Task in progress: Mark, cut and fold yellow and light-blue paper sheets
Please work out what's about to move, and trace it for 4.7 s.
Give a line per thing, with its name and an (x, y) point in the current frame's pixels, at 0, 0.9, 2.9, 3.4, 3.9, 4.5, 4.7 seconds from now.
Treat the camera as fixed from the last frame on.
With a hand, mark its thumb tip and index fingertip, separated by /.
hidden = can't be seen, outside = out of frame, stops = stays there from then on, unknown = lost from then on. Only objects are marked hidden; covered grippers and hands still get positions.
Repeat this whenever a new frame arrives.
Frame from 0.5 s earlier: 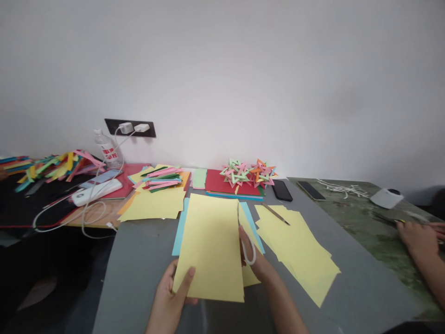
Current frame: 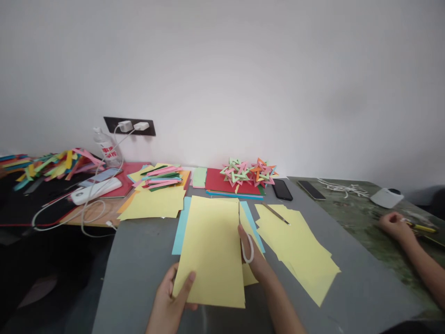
white-handled scissors: (243, 233) (269, 231) stops
yellow paper sheet: (212, 249) hidden (151, 207) stops
yellow paper sheet: (249, 276) (249, 276) (228, 234) (239, 251) (220, 201) stops
right hand: (237, 225)/(237, 249) (270, 238)/(272, 239) unknown

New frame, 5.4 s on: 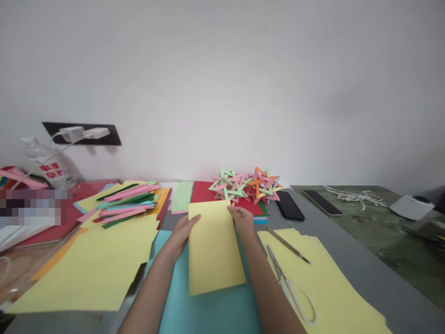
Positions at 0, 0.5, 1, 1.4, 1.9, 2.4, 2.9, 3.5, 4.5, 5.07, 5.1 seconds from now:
yellow paper sheet: (214, 246) (216, 246) (216, 245) (216, 245) (215, 244) (211, 247) (213, 250) (214, 255) stops
left hand: (203, 216)/(207, 214) (203, 218)/(207, 216) (203, 219)/(205, 213) (202, 218)/(204, 213) (194, 213)/(194, 209) (187, 211)/(185, 209) (186, 211)/(185, 211) (189, 212)/(188, 209) (194, 213)/(194, 211) stops

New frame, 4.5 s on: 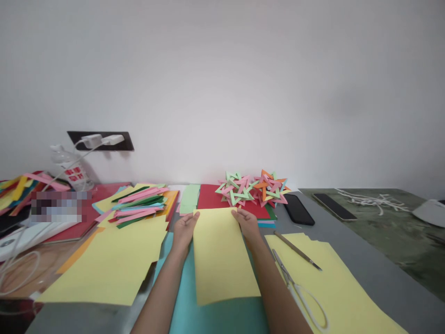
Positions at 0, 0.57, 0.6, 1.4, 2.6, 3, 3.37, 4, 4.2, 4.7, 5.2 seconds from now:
yellow paper sheet: (222, 254) (222, 255) (222, 255) (221, 242) (220, 239) (223, 236) (225, 237) (218, 227) (218, 223) (217, 217) (215, 213)

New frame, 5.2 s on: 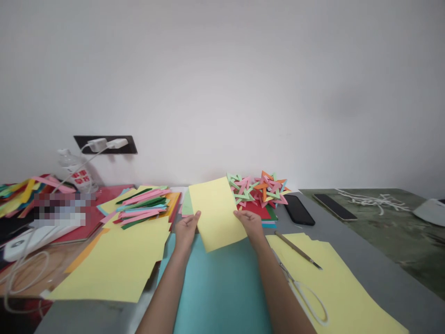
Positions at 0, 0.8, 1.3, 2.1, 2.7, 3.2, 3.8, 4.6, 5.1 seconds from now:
yellow paper sheet: (217, 213) (209, 205) (215, 200) (214, 198) (214, 194) (210, 204) (225, 285) (218, 287) (218, 287)
slim dark pen: (299, 250) (299, 250) (299, 250) (299, 250) (299, 250) (299, 250) (285, 229) (243, 243) (241, 246)
left hand: (201, 213)/(202, 216) (197, 213)/(198, 216) (203, 215)/(204, 218) (206, 216)/(206, 222) (199, 212)/(201, 216) (186, 216)/(187, 217) (212, 254)/(213, 243) (240, 279)/(223, 251) (240, 280)/(220, 254)
right hand: (236, 213)/(235, 214) (234, 214)/(232, 214) (238, 211)/(238, 211) (239, 209)/(238, 209) (235, 209)/(233, 210) (259, 218)/(257, 220) (275, 232)/(278, 236) (232, 238)/(233, 243) (230, 244)/(230, 247)

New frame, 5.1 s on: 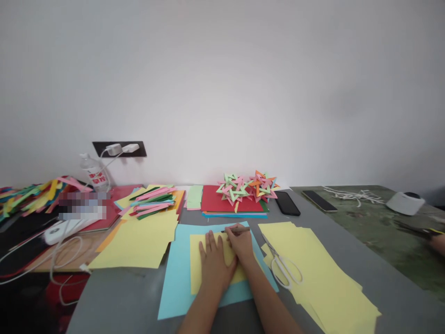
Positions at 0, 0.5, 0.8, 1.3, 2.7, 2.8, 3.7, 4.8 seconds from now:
yellow paper sheet: (216, 261) (216, 261) (216, 261) (216, 261) (216, 261) (216, 261) (213, 228) (212, 228)
slim dark pen: (237, 230) (249, 229) (252, 229) (256, 230) (249, 229) (247, 229) (260, 227) (240, 241)
right hand: (228, 228)/(228, 231) (239, 225)/(241, 229) (243, 224)/(244, 229) (246, 225)/(247, 228) (246, 230)/(245, 228) (245, 229)/(244, 228) (253, 217)/(249, 220) (228, 241)/(234, 244)

